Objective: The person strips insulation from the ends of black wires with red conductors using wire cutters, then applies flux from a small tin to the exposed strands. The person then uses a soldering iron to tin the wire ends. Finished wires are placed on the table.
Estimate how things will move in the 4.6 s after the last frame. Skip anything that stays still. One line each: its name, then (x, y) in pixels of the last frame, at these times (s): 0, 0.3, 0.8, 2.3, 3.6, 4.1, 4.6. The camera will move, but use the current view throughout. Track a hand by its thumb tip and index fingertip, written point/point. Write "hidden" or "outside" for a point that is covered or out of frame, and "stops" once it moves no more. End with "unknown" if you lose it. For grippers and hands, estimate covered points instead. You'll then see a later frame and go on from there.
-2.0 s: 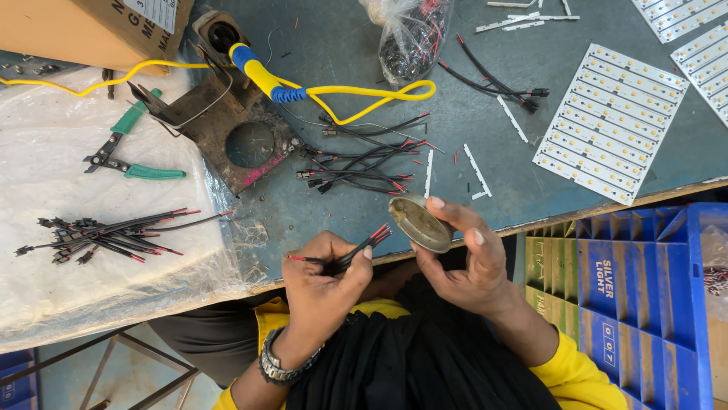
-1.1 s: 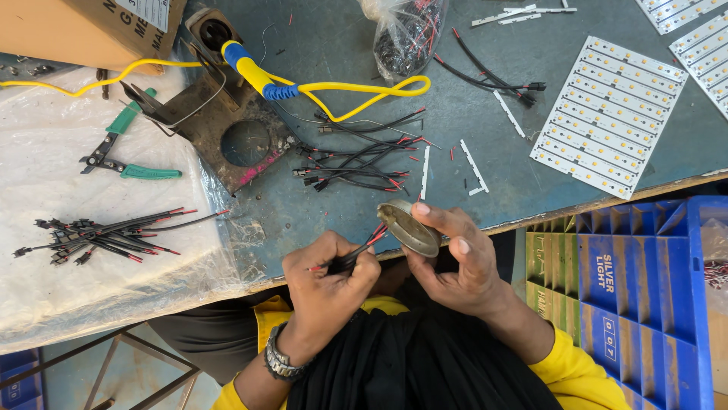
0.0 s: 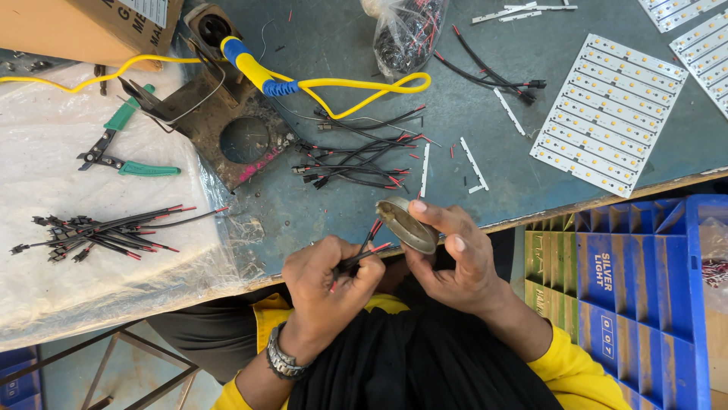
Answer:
bunch of black wires with red tips: (351, 261) (359, 267) (355, 266) (341, 256) (341, 252) stops

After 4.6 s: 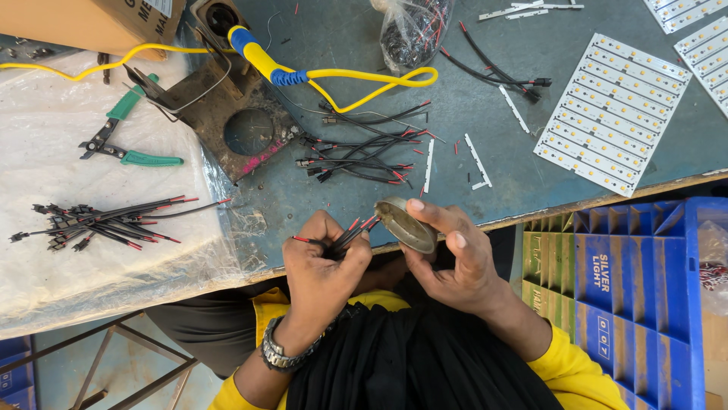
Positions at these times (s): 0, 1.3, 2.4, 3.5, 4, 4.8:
bunch of black wires with red tips: (339, 244) (333, 233) (387, 272) (380, 279) stops
small round flux tin: (406, 225) (461, 144) (461, 144) (436, 216) (429, 223) (424, 226)
left hand: (362, 236)/(338, 254) (361, 228)/(340, 241) (381, 244)/(397, 270) (386, 255)/(359, 279) (387, 253)/(362, 277) (393, 258)/(371, 278)
right hand: (405, 240)/(457, 233) (475, 168)/(526, 95) (459, 197)/(525, 125) (438, 239)/(487, 212) (431, 243)/(475, 222) (426, 246)/(467, 226)

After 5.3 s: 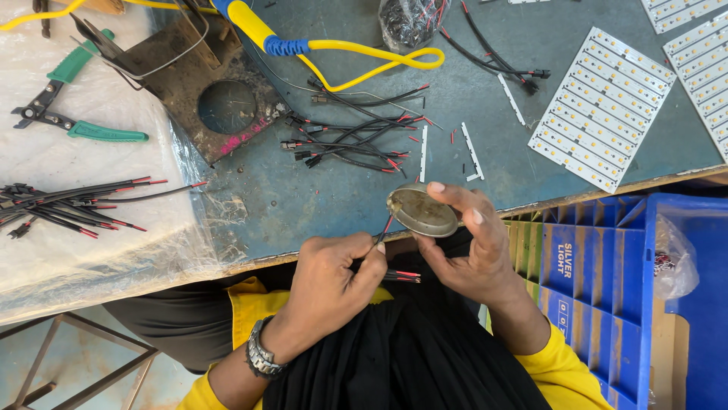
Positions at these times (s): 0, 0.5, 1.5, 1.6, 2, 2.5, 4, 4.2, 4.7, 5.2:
bunch of black wires with red tips: (370, 270) (369, 274) (352, 273) (353, 273) (353, 269) (351, 273) (229, 215) (236, 212) (238, 203) (248, 198)
small round flux tin: (423, 212) (438, 198) (397, 209) (398, 209) (399, 210) (455, 154) hidden hidden hidden hidden
yellow and blue soldering iron: hidden hidden hidden hidden hidden hidden (429, 149) (425, 152) (415, 155) (414, 159)
left hand: (380, 249)/(357, 268) (380, 253)/(355, 274) (357, 248)/(346, 269) (357, 246)/(346, 268) (357, 244)/(349, 265) (356, 249)/(345, 272) (252, 202)/(255, 206) (257, 196)/(266, 204) (258, 187)/(268, 204) (266, 183)/(276, 198)
right hand: (419, 228)/(470, 210) (432, 221)/(499, 175) (409, 234)/(446, 189) (409, 234)/(447, 192) (408, 235)/(446, 195) (445, 187)/(502, 119) (502, 112)/(458, 115) (490, 117)/(449, 117) (478, 116)/(440, 119) (477, 119)/(438, 121)

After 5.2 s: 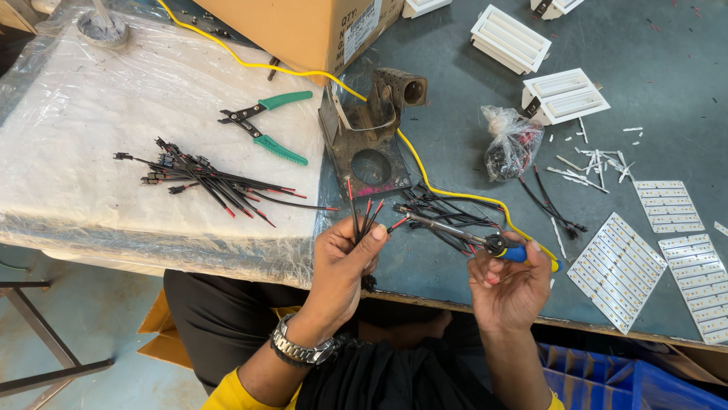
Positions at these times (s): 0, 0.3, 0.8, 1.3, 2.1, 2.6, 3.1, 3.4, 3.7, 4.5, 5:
bunch of black wires with red tips: (359, 237) (359, 236) (358, 236) (358, 235) (362, 237) (364, 238) (364, 249) (368, 251) (374, 248) stops
left hand: (380, 231)/(379, 245) (379, 231)/(381, 242) (378, 229)/(380, 240) (378, 229)/(375, 245) (381, 231)/(378, 245) (383, 232)/(380, 245) (384, 240)/(380, 253) (387, 242)/(381, 257) (387, 240)/(386, 259) stops
right hand: (535, 245)/(510, 236) (533, 244)/(508, 236) (536, 244)/(509, 236) (538, 245)/(513, 236) (535, 246)/(509, 238) (540, 247)/(516, 239) (549, 251)/(523, 242) (545, 249)/(520, 239) stops

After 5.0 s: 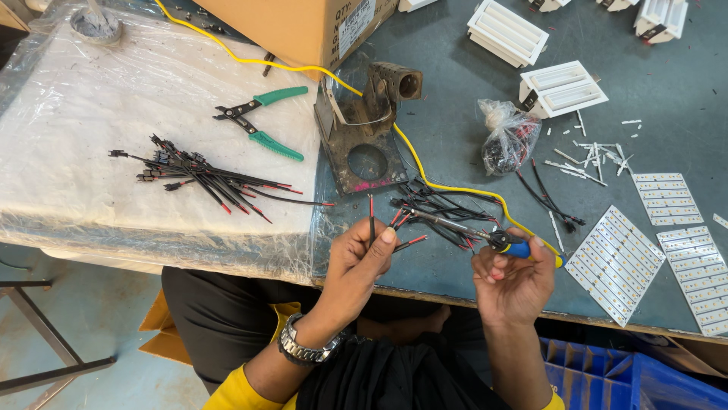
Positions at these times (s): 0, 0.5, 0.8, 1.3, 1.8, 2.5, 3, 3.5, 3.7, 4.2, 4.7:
bunch of black wires with red tips: (374, 241) (376, 242) (376, 242) (381, 248) (379, 245) (382, 248) (383, 249) (383, 248) (386, 249) (390, 251) (399, 258)
left hand: (389, 235)/(387, 254) (390, 234)/(391, 254) (390, 235)/(390, 255) (393, 238)/(398, 256) (391, 234)/(396, 255) (393, 235)/(396, 255) (396, 235)/(400, 255) (391, 237)/(386, 253) (394, 238)/(388, 252) (397, 239)/(391, 251) (403, 246)/(395, 272)
right hand: (539, 240)/(515, 232) (537, 241)/(513, 234) (543, 241)/(519, 232) (538, 242)/(513, 234) (535, 241)/(511, 234) (534, 241)/(509, 234) (545, 239)/(521, 231) (559, 252)/(528, 245) (557, 252)/(525, 244) (557, 251)/(525, 242) (552, 242)/(526, 233)

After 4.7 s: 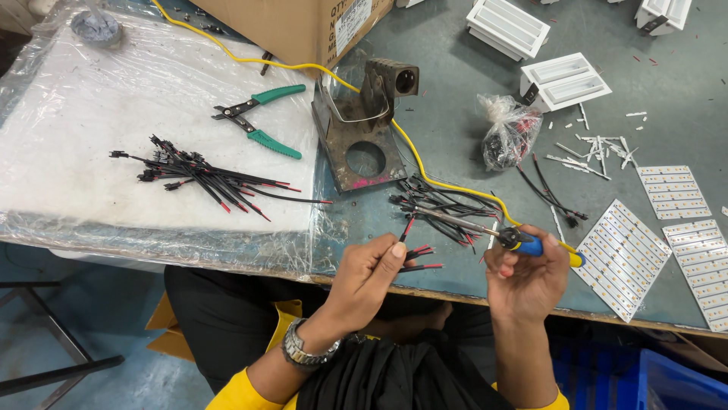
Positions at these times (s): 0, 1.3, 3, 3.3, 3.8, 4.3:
bunch of black wires with red tips: (397, 256) (397, 256) hidden (325, 249) (386, 279) (402, 182)
yellow and blue soldering iron: (526, 244) (523, 247) (534, 204) (559, 195) (572, 182) (580, 192)
left hand: (401, 244)/(394, 270) (398, 246)/(398, 276) (359, 227)/(359, 239) (324, 252)/(321, 266) (389, 281)/(368, 286) (398, 197)/(375, 202)
right hand: (553, 240)/(526, 231) (547, 241)/(520, 232) (559, 218)/(537, 195) (593, 209)/(567, 186) (609, 197)/(577, 175) (615, 210)/(587, 187)

